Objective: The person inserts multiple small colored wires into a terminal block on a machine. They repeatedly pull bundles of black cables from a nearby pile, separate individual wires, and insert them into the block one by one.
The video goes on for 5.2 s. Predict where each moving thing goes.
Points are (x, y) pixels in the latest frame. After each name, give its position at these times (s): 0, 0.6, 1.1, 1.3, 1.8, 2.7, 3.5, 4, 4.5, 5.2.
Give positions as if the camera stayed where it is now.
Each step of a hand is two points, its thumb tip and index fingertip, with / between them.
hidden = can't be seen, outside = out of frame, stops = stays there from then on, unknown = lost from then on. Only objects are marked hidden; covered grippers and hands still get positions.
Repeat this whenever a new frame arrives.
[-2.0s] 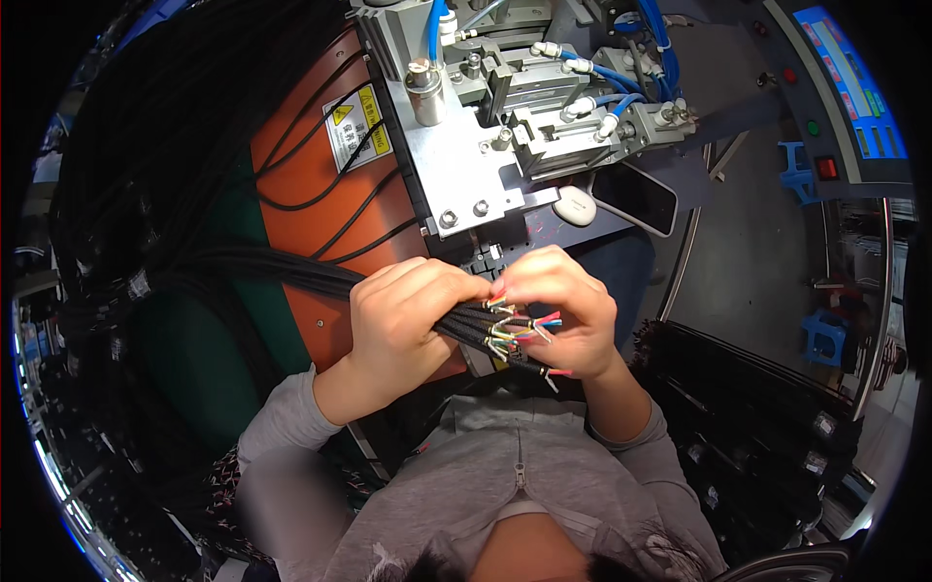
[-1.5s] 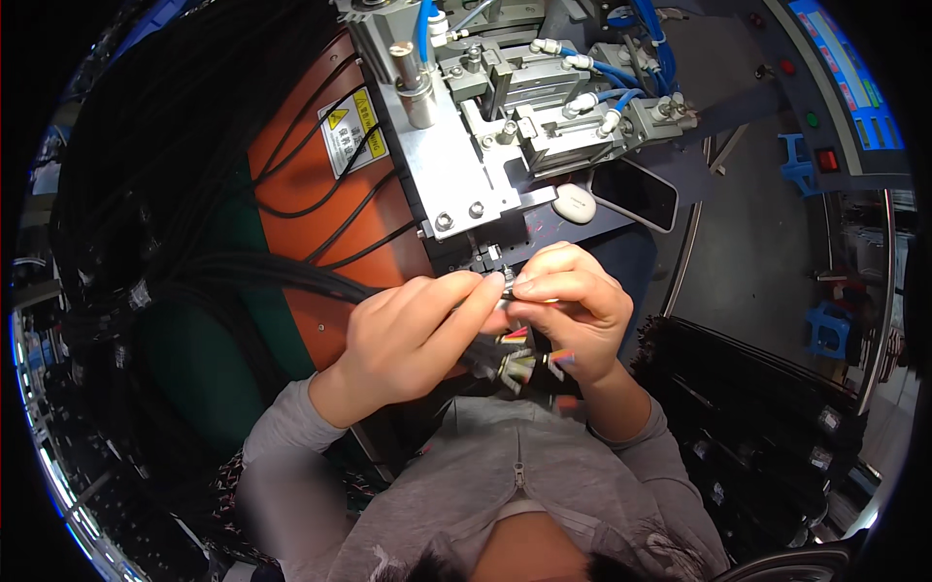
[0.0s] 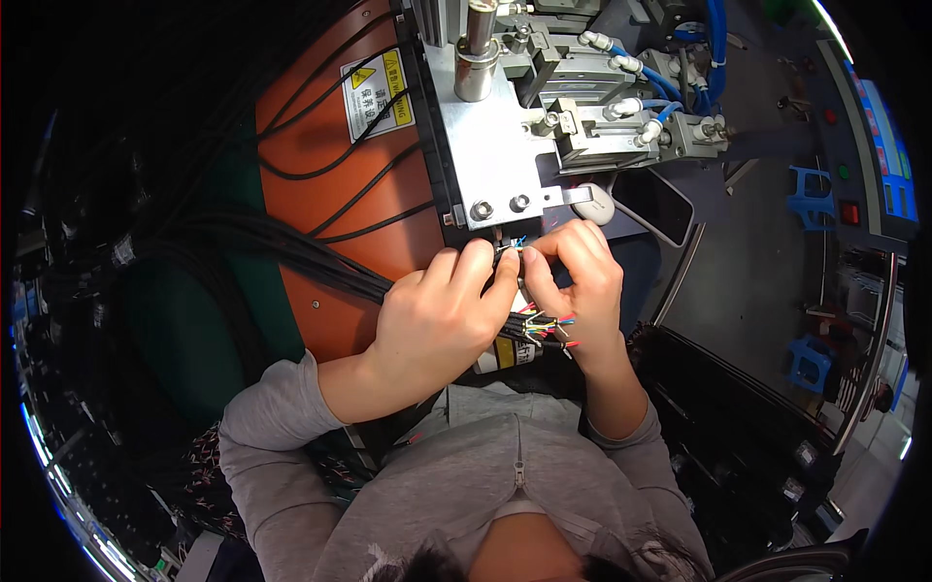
bundle of black cables with colored wire ends: (323, 262) (320, 250) (321, 247) (319, 249) (319, 246) (325, 257) (317, 248) (316, 244) (320, 247) (326, 253)
left hand: (477, 277)/(509, 251) (480, 268)/(499, 245) (490, 284)/(498, 248) (505, 297)/(521, 262) (498, 288)/(496, 269) (479, 280)/(514, 250) (464, 277)/(482, 253) (483, 285)/(481, 255) (503, 296)/(504, 269) (487, 301)/(518, 269)
right hand: (527, 253)/(538, 256) (521, 233)/(523, 237) (537, 284)/(548, 268) (534, 275)/(545, 267) (518, 266)/(527, 252) (528, 243)/(537, 246) (518, 233)/(525, 237) (509, 311)/(514, 285) (512, 272)/(527, 259) (550, 272)/(549, 270)

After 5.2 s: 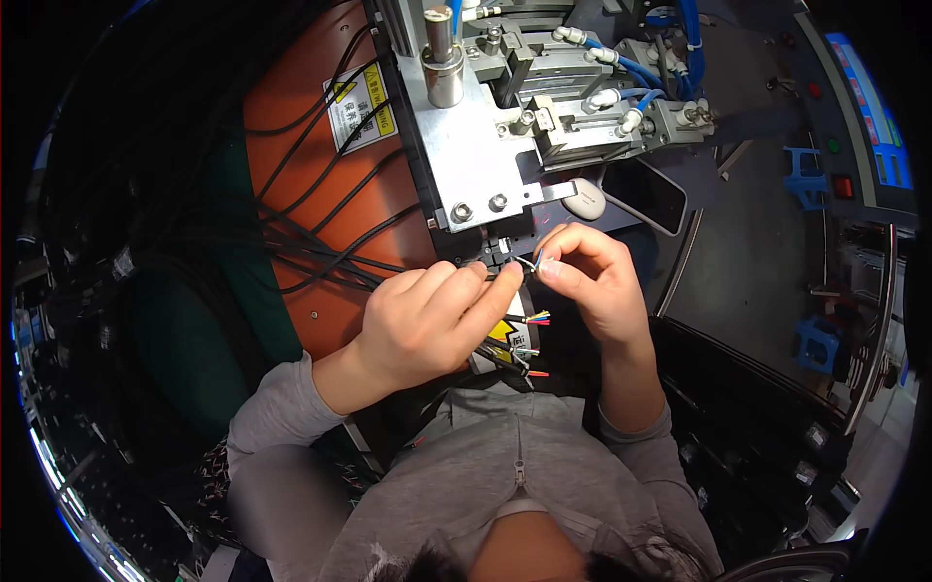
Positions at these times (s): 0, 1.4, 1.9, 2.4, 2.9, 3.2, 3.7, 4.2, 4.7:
left hand: (480, 302)/(508, 268) (456, 282)/(458, 261) (517, 348)/(518, 293) (493, 290)/(492, 267) (481, 289)/(485, 270) (482, 299)/(513, 270) (472, 285)/(500, 250) (472, 276)/(491, 248) (443, 282)/(452, 258)
right hand: (540, 268)/(540, 267) (523, 235)/(523, 230) (525, 294)/(537, 276) (506, 281)/(522, 266) (518, 263)/(537, 258) (532, 266)/(537, 261) (520, 250)/(530, 255) (513, 241)/(517, 242) (512, 261)/(509, 247)

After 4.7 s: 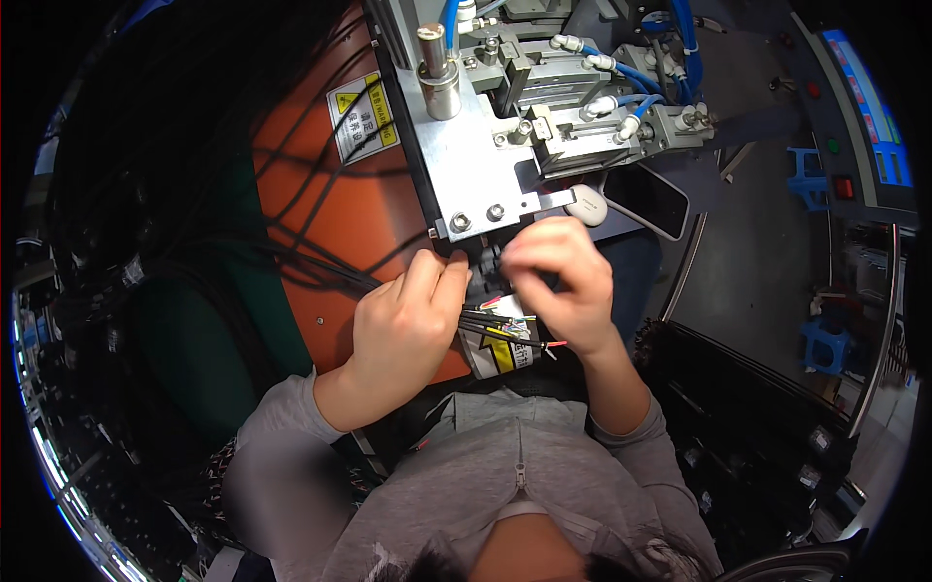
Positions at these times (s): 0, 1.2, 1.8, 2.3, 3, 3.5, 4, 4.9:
left hand: (446, 288)/(455, 265) (494, 292)/(489, 271) (495, 301)/(490, 281) (493, 299)/(492, 282) (483, 301)/(509, 265) (478, 289)/(499, 258) (487, 278)/(506, 249) (468, 294)/(484, 267)
right hand: (513, 267)/(510, 254) (517, 274)/(508, 261) (503, 287)/(507, 271) (508, 289)/(512, 276) (532, 269)/(542, 263) (524, 254)/(530, 257) (522, 247)/(529, 247) (511, 290)/(513, 255)

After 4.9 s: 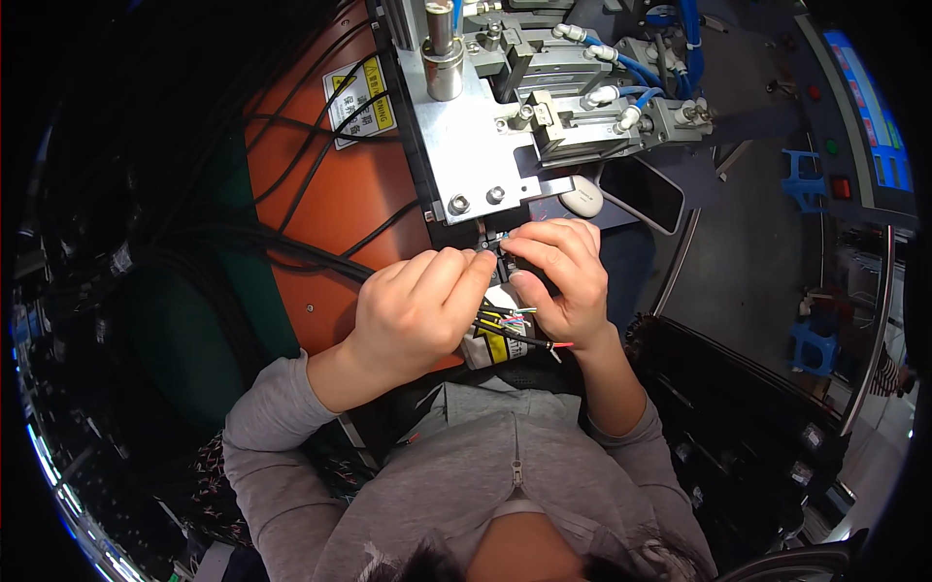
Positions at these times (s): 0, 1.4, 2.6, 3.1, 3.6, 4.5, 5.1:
left hand: (463, 283)/(480, 255) (494, 298)/(489, 270) (480, 284)/(476, 268) (479, 280)/(476, 271) (481, 278)/(475, 268) (466, 282)/(493, 248) (474, 279)/(498, 242)
right hand: (505, 280)/(509, 244) (520, 291)/(512, 273) (493, 271)/(503, 263) (496, 277)/(508, 263) (494, 273)/(500, 263) (518, 239)/(524, 238) (512, 243)/(519, 240)

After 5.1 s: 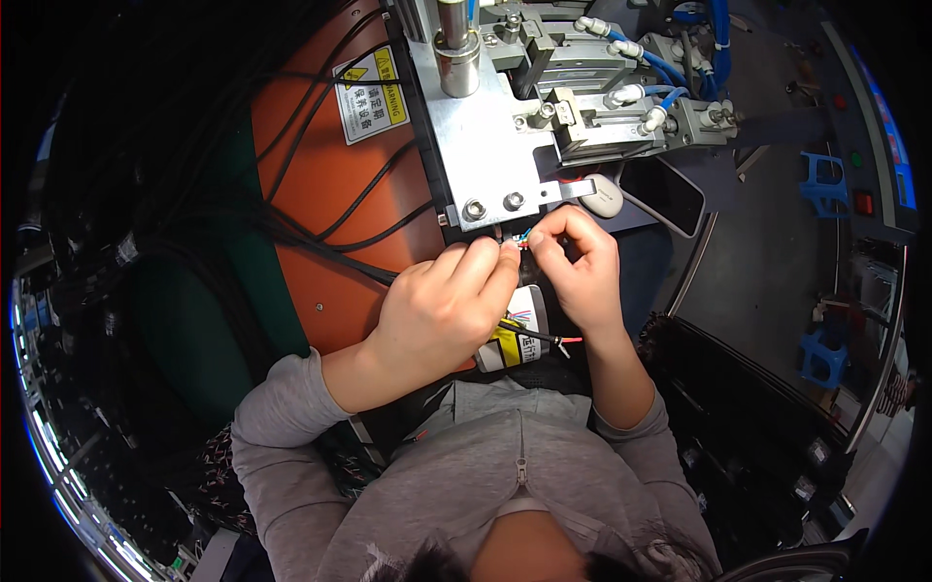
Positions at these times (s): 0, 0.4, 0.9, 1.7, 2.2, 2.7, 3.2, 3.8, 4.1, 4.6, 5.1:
bundle of black cables with colored wire ends: (332, 255) (330, 257) (329, 262) (326, 269) (337, 262) (328, 266) (331, 265) (335, 258) (340, 261) (329, 294) (343, 285)
left hand: (488, 280)/(513, 243) (490, 275)/(510, 244) (485, 280)/(501, 253) (508, 326)/(548, 309) (509, 293)/(499, 280) (487, 287)/(508, 257) (487, 284)/(510, 247) (488, 265)/(501, 248) (462, 280)/(473, 257) (486, 295)/(508, 265) (505, 285)/(507, 273)
right hand: (528, 244)/(535, 241) (527, 237)/(534, 237) (513, 265)/(517, 241) (557, 315)/(579, 300) (509, 290)/(523, 270) (535, 269)/(548, 261) (532, 238)/(541, 242) (531, 238)/(530, 244) (533, 228)/(534, 230) (514, 290)/(534, 275) (520, 279)/(532, 261)

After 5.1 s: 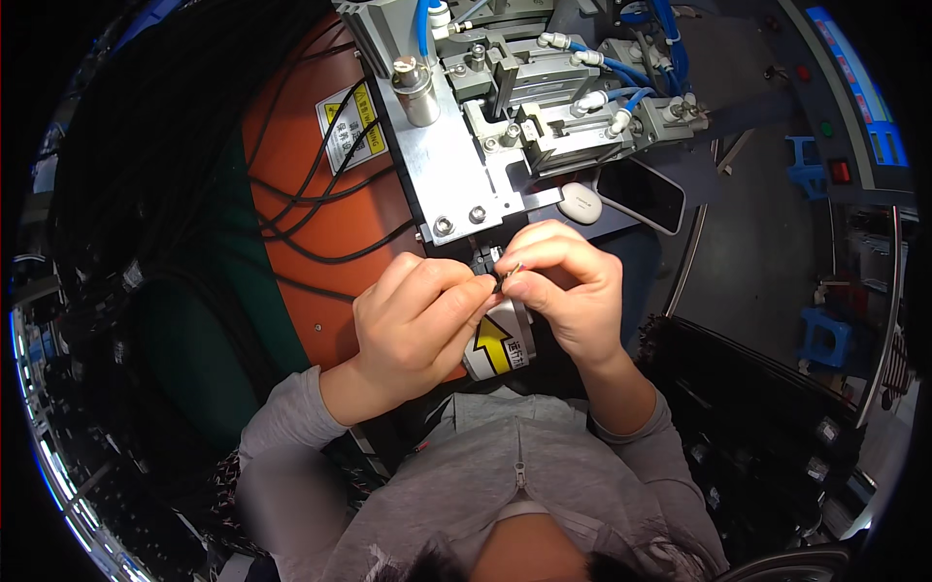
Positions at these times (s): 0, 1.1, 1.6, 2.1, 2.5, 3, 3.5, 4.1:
bundle of black cables with colored wire ends: (320, 291) (319, 323) (323, 322) (287, 371) (252, 383) stops
bundle of black cables with colored wire ends: (236, 332) (236, 332) (236, 332) (236, 332) (236, 332) (258, 287) (217, 284) (333, 275)
left hand: (485, 294)/(484, 282) (465, 283)/(493, 260) (475, 286)/(487, 264) (446, 283)/(450, 268) (370, 302)/(371, 282) (171, 244)/(167, 242) (113, 208)/(129, 198) (227, 244)/(234, 261)
right hand: (496, 287)/(507, 268) (512, 253)/(521, 257) (513, 245)/(513, 252) (571, 236)/(559, 248) outside (292, 340)/(306, 367) (214, 332)/(214, 329) (473, 275)/(412, 299)

